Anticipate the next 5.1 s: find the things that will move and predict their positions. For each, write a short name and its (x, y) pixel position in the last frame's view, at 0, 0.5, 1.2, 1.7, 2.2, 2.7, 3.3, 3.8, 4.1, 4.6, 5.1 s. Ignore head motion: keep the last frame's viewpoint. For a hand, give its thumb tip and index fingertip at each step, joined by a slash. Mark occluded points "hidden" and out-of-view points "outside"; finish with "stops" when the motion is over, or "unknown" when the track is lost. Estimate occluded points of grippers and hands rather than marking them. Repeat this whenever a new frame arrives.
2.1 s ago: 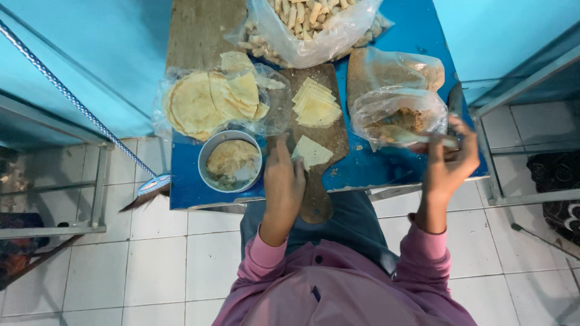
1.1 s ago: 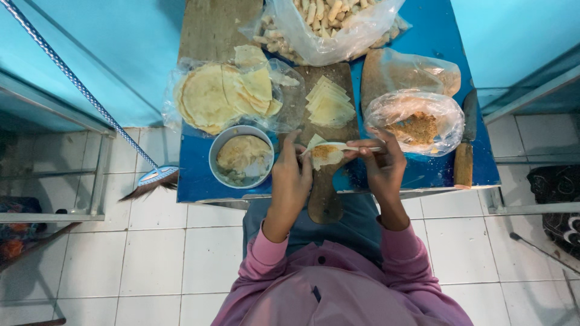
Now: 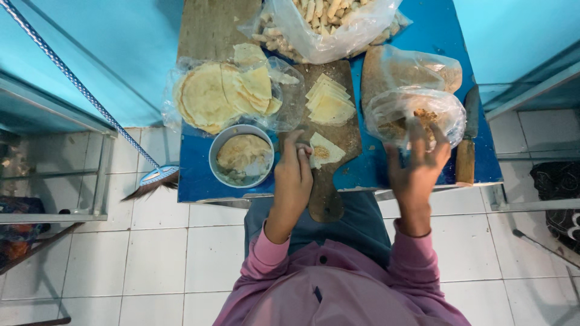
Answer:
small pastry wrapper: (325, 151) (325, 150) (322, 146) (321, 147) (320, 147) (320, 146) (319, 144) (319, 144) (318, 142) stops
left hand: (301, 150)/(300, 130) (316, 154)/(316, 146) (317, 157)/(319, 143) (315, 161)/(318, 151) (315, 160)/(320, 151) (320, 166)/(320, 152) (313, 154)/(314, 143) (316, 156)/(316, 146) (313, 152)/(316, 145) (312, 148)/(316, 141) (313, 145)/(311, 137)
right hand: (391, 146)/(411, 125) (342, 155)/(353, 128) (325, 160)/(332, 131) (332, 167)/(324, 134) (332, 164)/(326, 136) (330, 152)/(330, 128) (328, 149)/(321, 124) (326, 154)/(318, 128) (324, 147)/(317, 126) (325, 145)/(317, 118) (321, 144)/(312, 121)

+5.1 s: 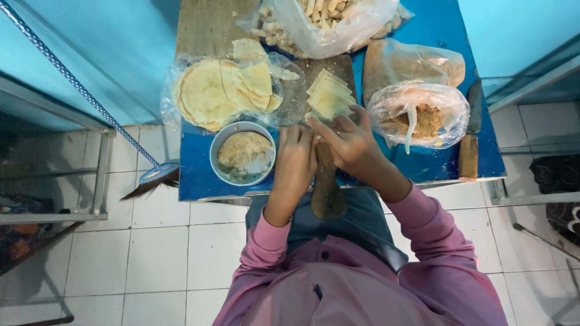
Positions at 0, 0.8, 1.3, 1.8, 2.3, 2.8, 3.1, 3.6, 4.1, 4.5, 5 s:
white plastic spoon: (411, 126) (411, 126) (411, 126) (411, 126) (411, 126) (432, 115) (434, 114) (433, 118) (383, 137) (357, 142) (356, 143)
stack of cut pastry wrappers: (331, 95) (331, 95) (331, 95) (337, 93) (334, 93) (331, 133) (328, 134) (322, 131) stops
left hand: (314, 141)/(312, 134) (312, 133)/(311, 116) (324, 135)/(315, 113) (331, 88)/(313, 67) (327, 82)/(322, 64) (318, 123)/(314, 99) (315, 140)/(303, 117) (311, 155)/(300, 144) (312, 150)/(305, 142) (310, 153)/(305, 143) (309, 148)/(302, 144)
right hand: (322, 140)/(313, 117) (327, 131)/(330, 94) (367, 107)/(347, 63) (408, 120)/(421, 90) (392, 158)/(412, 120) (429, 110)/(439, 91) (433, 108)/(451, 90) (451, 110)/(471, 92) (409, 131)/(420, 117) (378, 137)/(384, 120) (377, 138)/(383, 123)

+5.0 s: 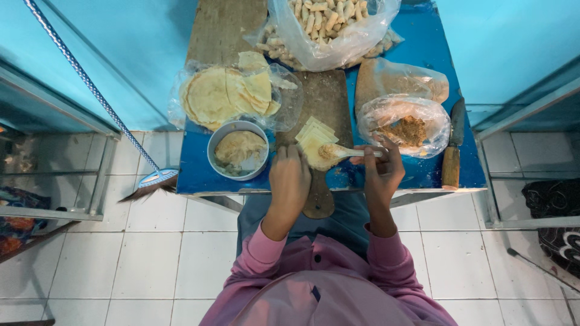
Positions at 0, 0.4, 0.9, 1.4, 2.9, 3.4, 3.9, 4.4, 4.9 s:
white plastic spoon: (348, 152) (347, 152) (334, 156) (407, 142) (395, 135) stops
left hand: (304, 156)/(298, 152) (306, 151)/(301, 147) (308, 156)/(303, 147) (308, 157)/(305, 147) (311, 163)/(313, 157) (314, 168)/(315, 157) (309, 158)/(310, 149) (313, 163)/(314, 154) (310, 153)/(313, 143)
right hand: (368, 150)/(375, 135) (368, 150)/(375, 135) (352, 165)/(358, 154) (422, 159)/(441, 152) (322, 174)/(330, 141) (323, 159)/(328, 125) (326, 155)/(322, 127) (324, 160)/(317, 135) (326, 149)/(314, 126)

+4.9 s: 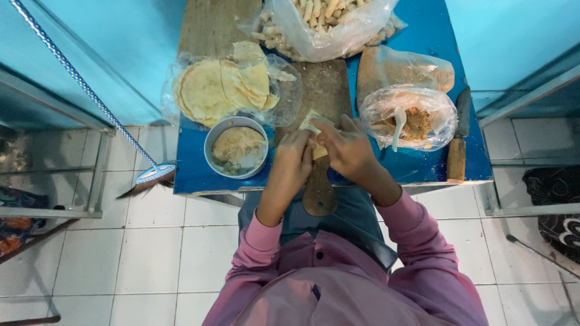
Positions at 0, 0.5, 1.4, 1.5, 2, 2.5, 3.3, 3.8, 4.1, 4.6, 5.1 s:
small pastry wrapper: (314, 141) (313, 138) (316, 124) (320, 129) (321, 144) (318, 152) (312, 157) (309, 159) (313, 161) (342, 152) hidden
left hand: (310, 146)/(313, 137) (310, 142)/(310, 138) (316, 136)/(309, 116) (323, 138)/(314, 117) (323, 152)/(323, 137) (318, 160)/(312, 143) (314, 165)/(303, 151) (313, 167)/(298, 158) (314, 169)/(303, 156) (305, 156)/(301, 142) (310, 151)/(299, 137)
right hand: (327, 142)/(314, 119) (317, 142)/(311, 118) (330, 130)/(333, 94) (331, 136)/(335, 99) (331, 153)/(331, 108) (376, 154)/(324, 144) (322, 190)/(322, 153) (323, 196)/(318, 162) (332, 175)/(346, 159) (352, 164)/(337, 118) (374, 147)/(390, 102)

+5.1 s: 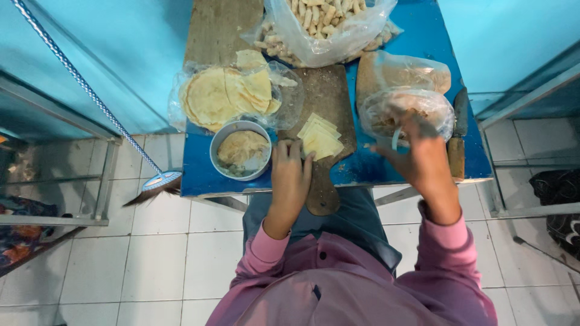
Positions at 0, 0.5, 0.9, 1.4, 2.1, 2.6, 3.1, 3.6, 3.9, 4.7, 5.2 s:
white plastic spoon: (396, 134) (413, 122) (422, 121) (431, 129) (343, 152) (347, 153) (393, 128) stops
small pastry wrapper: (324, 146) (324, 146) (324, 146) (321, 153) (321, 155) (321, 154) (325, 155) (321, 159) stops
left hand: (312, 154)/(301, 141) (306, 153)/(298, 146) (307, 152)/(301, 146) (305, 160)/(302, 152) (305, 156)/(302, 150) (305, 156)/(301, 148) (310, 160)/(313, 152) stops
right hand: (375, 148)/(389, 104) (408, 130)/(407, 114) (427, 117)/(438, 101) (451, 124)/(468, 108) (358, 152)/(366, 139) (369, 164)/(370, 163) (361, 154)/(376, 134) (331, 157)/(338, 130) (329, 152)/(335, 136) (326, 165)/(317, 143) (323, 163)/(319, 139)

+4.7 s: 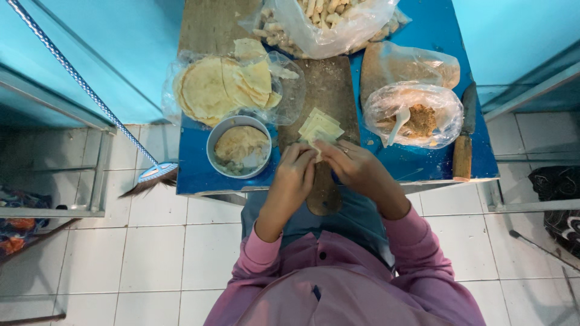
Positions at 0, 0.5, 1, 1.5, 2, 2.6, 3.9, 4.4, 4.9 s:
white plastic spoon: (398, 125) (398, 125) (398, 125) (398, 125) (398, 125) (398, 125) (401, 118) (423, 115) (434, 119)
small pastry wrapper: (318, 154) (319, 153) (318, 151) (316, 144) (315, 140) (310, 122) hidden hidden hidden
left hand: (313, 162)/(316, 151) (311, 158)/(314, 150) (309, 152)/(311, 146) (309, 150)/(310, 143) (307, 143)/(309, 138) (304, 129)/(304, 121) (309, 148)/(300, 138) (307, 145)/(301, 143) (304, 150)/(300, 136)
right hand: (327, 161)/(318, 139) (323, 158)/(321, 134) (321, 156)/(316, 133) (322, 143)/(312, 119) (318, 144)/(312, 118) (317, 131)/(311, 102) (386, 147)/(386, 118) (437, 109)/(450, 91) (462, 117)/(476, 99)

